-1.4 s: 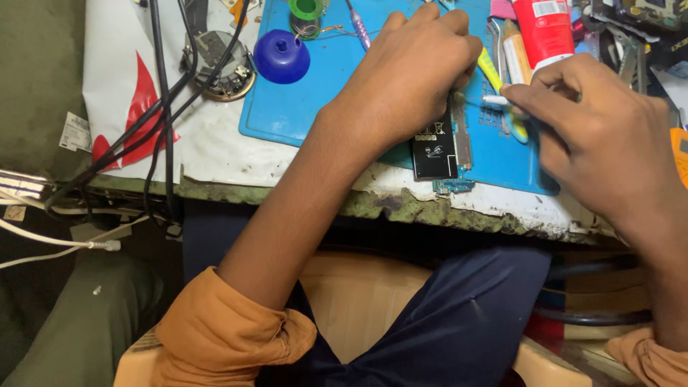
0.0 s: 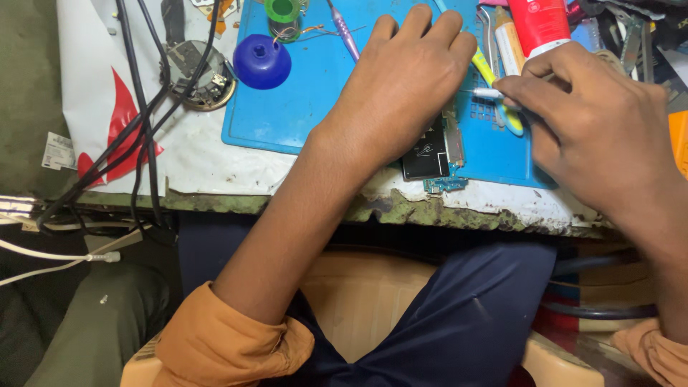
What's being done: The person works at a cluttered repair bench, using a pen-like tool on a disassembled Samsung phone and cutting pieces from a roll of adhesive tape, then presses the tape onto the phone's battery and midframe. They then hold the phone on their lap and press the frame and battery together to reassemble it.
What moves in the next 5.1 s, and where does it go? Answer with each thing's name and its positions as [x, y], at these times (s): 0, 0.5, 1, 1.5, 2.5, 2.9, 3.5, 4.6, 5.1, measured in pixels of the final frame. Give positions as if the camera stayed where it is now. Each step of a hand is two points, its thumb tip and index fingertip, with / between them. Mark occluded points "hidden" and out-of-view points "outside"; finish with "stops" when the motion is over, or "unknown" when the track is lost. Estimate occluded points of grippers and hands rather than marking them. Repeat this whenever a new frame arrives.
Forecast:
silver craft knife: [495, 95] [506, 79] [502, 77] [501, 76] [506, 73] [510, 72] [518, 68] [536, 51] [554, 46]
phone circuit board with black Samsung battery: [434, 142] [444, 134] [441, 133] [438, 133] [441, 131] [440, 129] [448, 124] [458, 114] [471, 112]
left hand: [441, 71]/[453, 51] [456, 57]/[464, 39] [456, 58]/[462, 40] [447, 58]/[452, 41] [452, 52]/[458, 34] [451, 48]/[459, 29] [459, 43]/[472, 19] [458, 35]/[479, 8] [463, 30]/outside
right hand: [530, 104]/[502, 88] [546, 96]/[520, 74] [552, 95]/[516, 74] [551, 94]/[517, 71] [557, 89]/[519, 64] [550, 90]/[522, 62] [556, 85]/[533, 59] [577, 79]/[558, 37] [604, 85]/[575, 33]

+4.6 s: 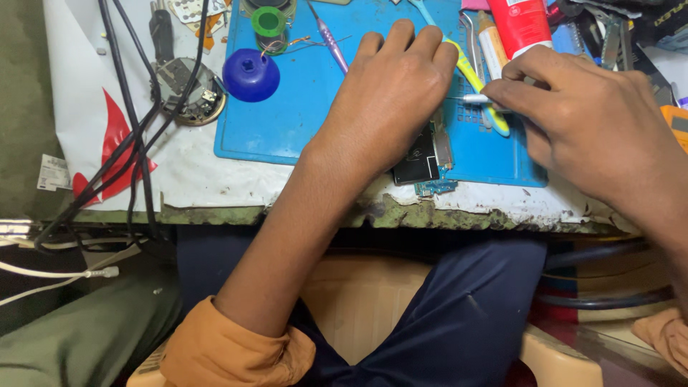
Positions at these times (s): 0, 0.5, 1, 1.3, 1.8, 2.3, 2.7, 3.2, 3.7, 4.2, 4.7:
silver craft knife: [480, 99] [493, 96] [592, 79] [498, 147] [443, 161] [473, 155] [491, 153] [478, 149] [488, 158] [493, 191] [562, 173]
phone circuit board with black Samsung battery: [425, 147] [432, 146] [431, 143] [422, 142] [400, 135] [420, 131] [432, 114] [433, 105] [418, 103] stops
left hand: [420, 83]/[435, 64] [423, 82]/[440, 59] [431, 73]/[443, 55] [406, 79]/[430, 51] [393, 61]/[409, 29] [418, 57]/[446, 18] outside [401, 89]/[429, 21] [399, 297]/[407, 279] [403, 286]/[401, 273] [402, 280]/[402, 267]
right hand: [514, 120]/[495, 90] [534, 126]/[508, 87] [567, 83]/[579, 74] [484, 148]/[479, 133] [437, 146]/[434, 133] [473, 145]/[479, 136] [491, 136]/[489, 126] [470, 135]/[471, 121] [466, 127]/[450, 79] [478, 140]/[481, 141] [527, 114]/[526, 143]

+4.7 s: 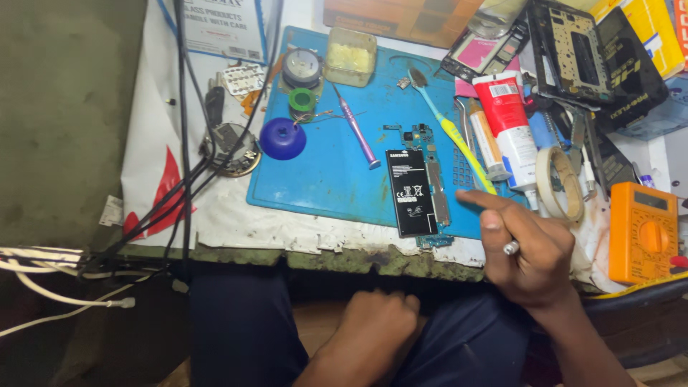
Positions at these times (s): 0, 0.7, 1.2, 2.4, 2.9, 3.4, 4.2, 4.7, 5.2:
silver craft knife: [511, 248] [518, 197] [530, 178] [620, 239] [598, 347] [603, 357] [681, 323] [595, 218] [479, 185]
roll of adhesive tape: [560, 185] [560, 185] [560, 185] [572, 188] [520, 268] [535, 282] [530, 288] [497, 177] hidden
left hand: [402, 324]/[402, 313] [385, 317]/[403, 296] [471, 296]/[459, 295] [474, 279]/[451, 209] [476, 294]/[468, 252] [481, 298]/[503, 281] [471, 286]/[494, 287] [396, 167]/[424, 164] [390, 168]/[412, 164]
right hand: [486, 209]/[488, 226] [504, 197]/[521, 172] [530, 196]/[533, 179] [566, 228]/[583, 216] [537, 328]/[532, 310] [536, 342]/[531, 320] [573, 311]/[619, 313] [565, 223]/[537, 192] [501, 196]/[504, 185]

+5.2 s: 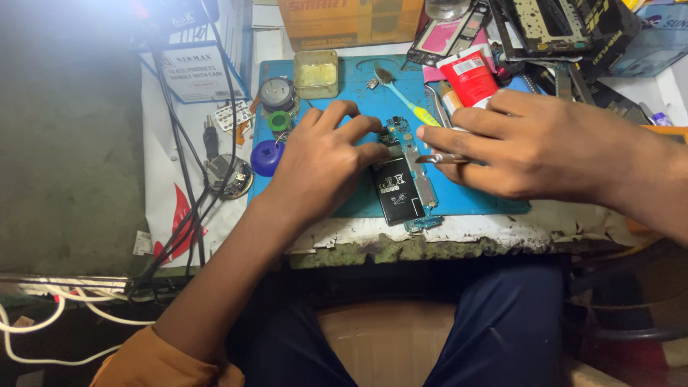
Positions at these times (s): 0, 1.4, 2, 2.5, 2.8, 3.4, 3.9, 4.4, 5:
silver craft knife: [443, 159] [439, 138] [421, 143] [416, 141] [480, 117] [490, 107] [555, 94] [561, 248] [482, 223]
roll of adhesive tape: hidden [462, 117] [452, 121] [447, 120] [446, 126] [455, 127] [486, 117] [436, 153] [465, 112]
left hand: [360, 162]/[380, 154] [443, 247]/[413, 166] [429, 240]/[412, 167] [437, 239]/[405, 170] [446, 239]/[412, 171] [449, 241]/[412, 174] [458, 248]/[421, 172] [455, 231]/[443, 166] [507, 129]/[441, 149]
right hand: [466, 165]/[467, 154] [475, 155]/[449, 146] [469, 153]/[458, 153] [471, 152]/[443, 150] [468, 144]/[446, 122] [503, 139]/[472, 121] [552, 120]/[532, 92] [525, 229]/[502, 202] [460, 209]/[459, 187]

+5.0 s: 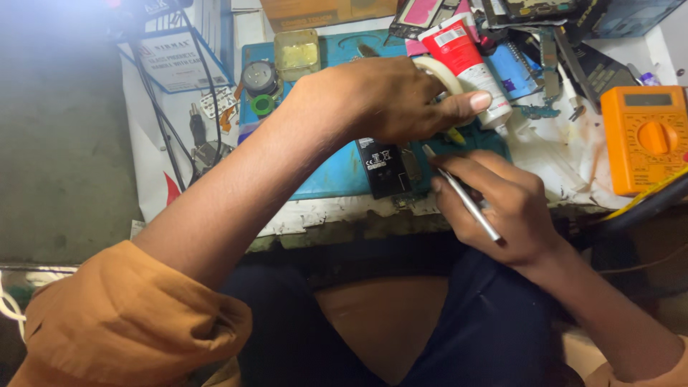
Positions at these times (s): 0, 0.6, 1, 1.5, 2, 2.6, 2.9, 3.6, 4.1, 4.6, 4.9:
silver craft knife: [462, 193] [442, 176] [440, 175] [430, 176] [431, 176] [454, 191] [581, 133] [555, 97] [549, 100] [552, 102] [557, 101]
roll of adhesive tape: [443, 84] [450, 67] [460, 72] [459, 74] [457, 78] [462, 80] [461, 94] [468, 77] [477, 79] [488, 81] [493, 81]
left hand: [482, 98]/[423, 123] [512, 78]/[472, 102] [509, 93]/[468, 101] [514, 99]/[484, 102] [519, 109]/[464, 110] [506, 100]/[445, 113] [500, 88]/[438, 106] [405, 186]/[381, 124] [415, 178]/[402, 117] [415, 197]/[417, 123] [412, 195]/[414, 105]
right hand: [441, 182]/[439, 160] [424, 167]/[420, 142] [425, 170]/[417, 146] [421, 178]/[413, 152] [421, 171]/[416, 154] [442, 193]/[439, 166] [529, 141]/[539, 135] [500, 109]/[526, 99] [496, 114]/[519, 110] [500, 116]/[522, 109] [505, 112]/[527, 104]

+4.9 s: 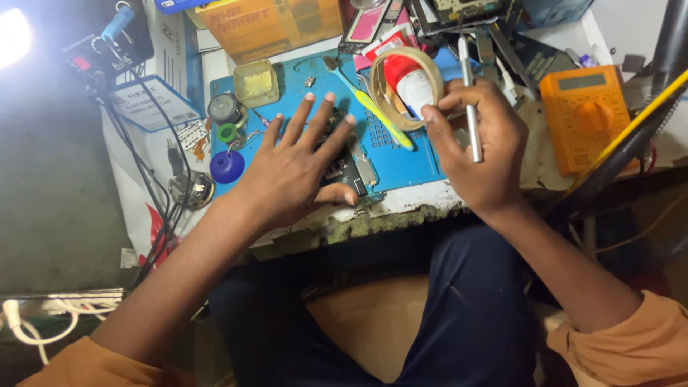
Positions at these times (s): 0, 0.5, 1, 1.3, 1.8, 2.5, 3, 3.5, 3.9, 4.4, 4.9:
silver craft knife: [470, 99] [476, 98] [474, 95] [477, 98] [478, 138] [547, 247] [362, 39] [393, 24] hidden hidden hidden
roll of adhesive tape: [405, 89] [413, 85] [408, 84] [411, 87] [401, 117] [490, 194] [341, 48] [340, 35] stops
phone circuit board with black Samsung battery: [346, 163] [346, 163] [346, 163] [346, 163] [346, 163] [346, 163] [346, 163] [346, 163] [346, 163] [328, 163] [324, 177]
left hand: [360, 200]/[354, 117] [358, 200]/[352, 135] [357, 200]/[347, 135] [362, 209]/[335, 136] [411, 163]/[340, 100] [479, 266]/[496, 299] [377, 276]/[382, 268] [403, 298]/[399, 296] [342, 313]/[342, 312] [202, 290]/[231, 274] [206, 280]/[241, 267]
right hand: [428, 114]/[444, 105] [433, 111]/[449, 102] [430, 110]/[444, 102] [434, 112]/[448, 105] [433, 155]/[449, 146] [495, 241]/[513, 241] [392, 62]/[352, 50] [383, 56]/[378, 1] [305, 210]/[335, 146] [287, 206]/[323, 105] [247, 196]/[291, 142]

